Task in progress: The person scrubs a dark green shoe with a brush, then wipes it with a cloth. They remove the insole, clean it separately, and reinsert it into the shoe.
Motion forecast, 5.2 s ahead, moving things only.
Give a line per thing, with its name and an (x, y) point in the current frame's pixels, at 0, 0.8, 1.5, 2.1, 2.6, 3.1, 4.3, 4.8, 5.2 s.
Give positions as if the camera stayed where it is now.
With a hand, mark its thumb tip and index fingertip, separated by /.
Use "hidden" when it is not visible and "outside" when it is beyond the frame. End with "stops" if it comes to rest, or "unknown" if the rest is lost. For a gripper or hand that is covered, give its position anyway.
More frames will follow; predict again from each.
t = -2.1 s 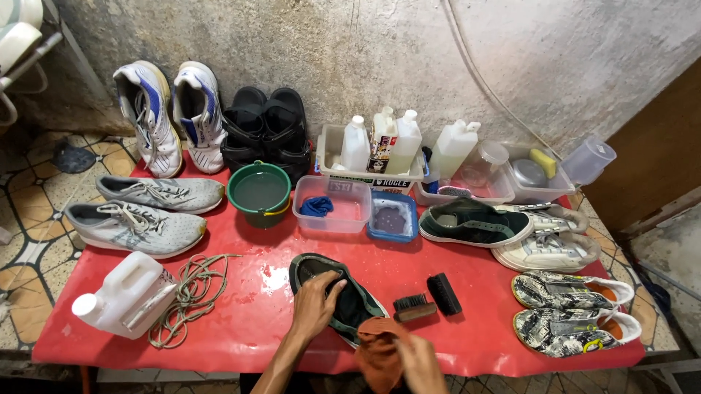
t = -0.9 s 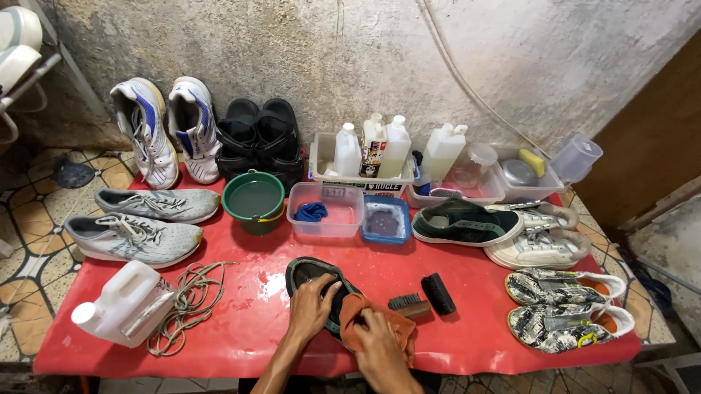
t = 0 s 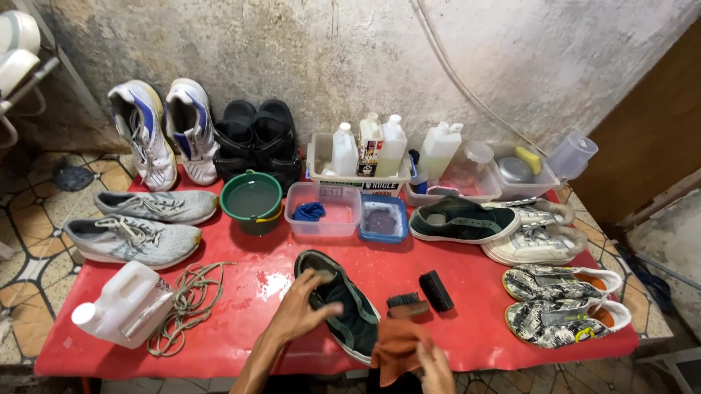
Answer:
orange cloth: (399, 348) (399, 351) (478, 299) (475, 317) stops
left hand: (343, 308)/(333, 280) (342, 303)/(334, 281) (337, 302)/(336, 293) (363, 337)/(362, 314) (352, 343)/(360, 293) (328, 322)/(329, 313) (343, 346)/(345, 327) stops
right hand: (420, 338)/(420, 343) (416, 352)/(407, 339) (480, 291)/(484, 313) (365, 309)/(372, 318) (386, 345)/(401, 335) (344, 358)/(347, 338) (363, 293)/(357, 299) (357, 299)/(353, 306) (362, 369)/(371, 368)

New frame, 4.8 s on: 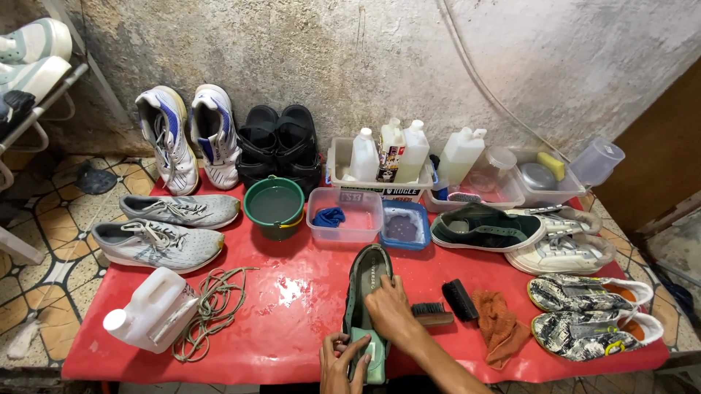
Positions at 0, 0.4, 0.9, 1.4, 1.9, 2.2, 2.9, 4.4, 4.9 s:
dark green sneaker with white sole: (365, 314) (369, 313) (369, 313) (368, 313) (348, 301) (354, 295) (367, 289) hidden (353, 358)
left hand: (367, 357)/(369, 337) (368, 356)/(368, 337) (367, 357)/(361, 335) (352, 350)/(342, 354) (327, 294)/(324, 294) (357, 292)/(347, 293) (376, 294)/(361, 297) unknown
right hand: (380, 309)/(377, 316) (392, 383)/(401, 382) (400, 322)/(400, 324) (394, 299)/(393, 306) (354, 341)/(355, 355) (377, 336)/(407, 322) (391, 322)/(389, 291) unknown

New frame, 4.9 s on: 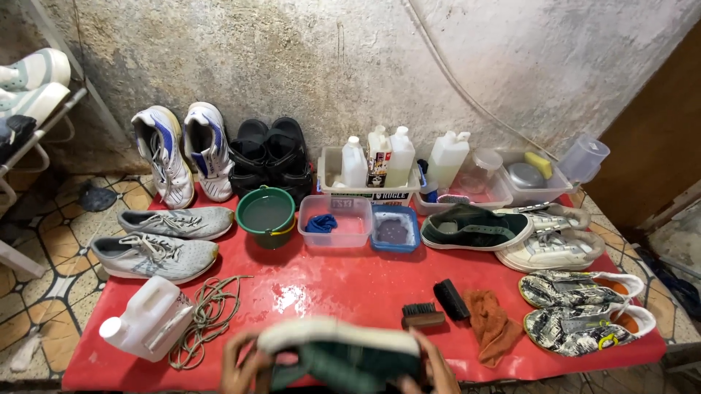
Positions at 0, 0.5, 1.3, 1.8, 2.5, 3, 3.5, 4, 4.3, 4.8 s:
dark green sneaker with white sole: (342, 355) (336, 301) (363, 299) stops
brown wooden scrub brush: (423, 316) (423, 316) (423, 316) (428, 322) (423, 239) (388, 218) (398, 201) (392, 210) (400, 205) (410, 212)
left hand: (273, 354)/(277, 349) (285, 285)/(282, 276) (313, 298)/(309, 298) (325, 296)/(329, 293) (330, 315)/(317, 280) (331, 320)/(320, 291) stops
right hand: (411, 370)/(411, 330) (387, 309)/(389, 298) (435, 280)/(432, 276) (423, 322)/(447, 311) (424, 262)/(441, 237) (395, 235)/(391, 214) (398, 221)/(408, 207) (394, 227)/(399, 209) (401, 216)/(409, 194) (409, 229)/(419, 205)

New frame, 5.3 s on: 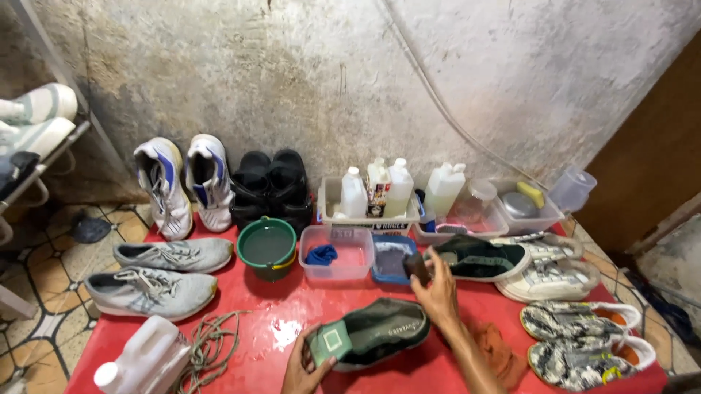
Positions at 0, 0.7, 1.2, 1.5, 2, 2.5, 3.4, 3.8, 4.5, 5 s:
dark green sneaker with white sole: (366, 336) (366, 340) (365, 339) (366, 339) (368, 346) (381, 381) stops
brown wooden scrub brush: (417, 269) (338, 342) (338, 341) (341, 332) (359, 318) (364, 352) (346, 345) (359, 326) stops
left hand: (334, 363)/(319, 331) (333, 366)/(316, 328) (330, 369)/(313, 328) (335, 366)/(313, 323) (328, 346)/(317, 319) (333, 339)/(338, 331) (320, 337)/(340, 328) stops
right hand: (414, 281)/(425, 258) (324, 361)/(327, 328) (318, 357)/(334, 327) (320, 355)/(335, 327) (345, 323)/(352, 307) (351, 365)/(365, 333) (341, 369)/(347, 332) (339, 355)/(353, 320) stops

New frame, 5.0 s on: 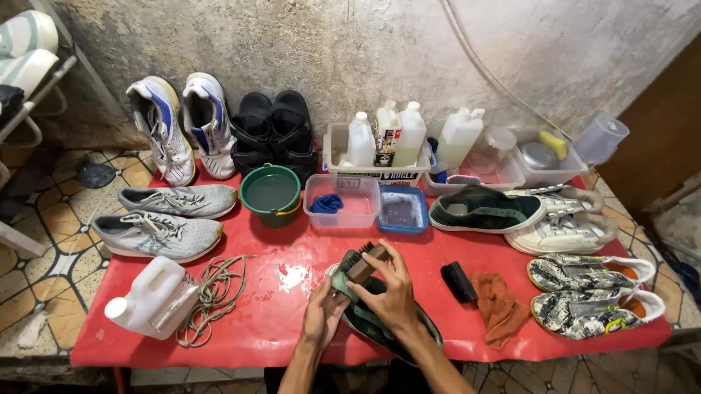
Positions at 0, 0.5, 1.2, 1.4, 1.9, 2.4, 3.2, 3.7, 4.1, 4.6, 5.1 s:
left hand: (328, 277)/(347, 269) (338, 279)/(345, 276) (344, 287)/(354, 254) (343, 288)/(358, 258) (344, 292)/(358, 255) (345, 298)/(356, 255) (346, 297)/(350, 251) (342, 293)/(344, 257) (341, 287)/(345, 268) (347, 280)/(346, 267) (353, 282)/(350, 270)
right hand: (347, 291)/(357, 262) (353, 292)/(364, 261) (359, 291)/(368, 260) (358, 291)/(368, 261) (352, 295)/(365, 261) (348, 291)/(359, 261) (346, 296)/(355, 262) (349, 289)/(363, 258) (348, 298)/(363, 267) (351, 297)/(372, 261) (364, 289)/(382, 257)

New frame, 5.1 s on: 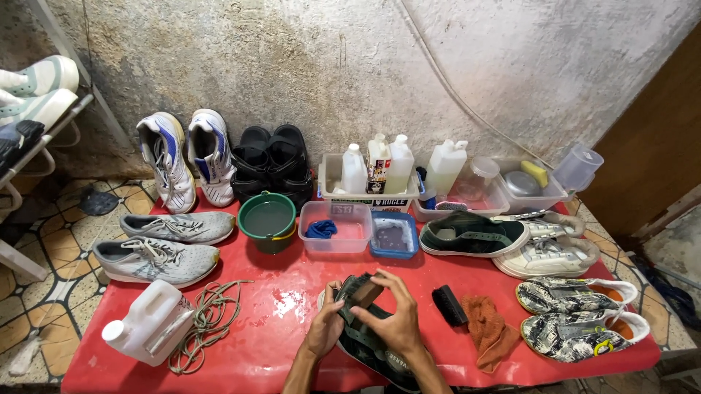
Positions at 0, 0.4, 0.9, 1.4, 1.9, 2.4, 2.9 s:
brown wooden scrub brush: (363, 292) (356, 300) (361, 286) (338, 304) (353, 292) (361, 282) (371, 276)
left hand: (344, 302)/(341, 291) (338, 302)/(341, 289) (331, 298)/(337, 287) (329, 296)/(336, 287) (331, 295)/(339, 289) (333, 298)/(341, 286) (338, 303)/(341, 287)
right hand: (354, 309)/(372, 278) (349, 329)/(366, 288) (344, 316)/(361, 283) (339, 327)/(345, 295) (341, 318)/(353, 286) (346, 301)/(365, 273) (358, 291)/(378, 268)

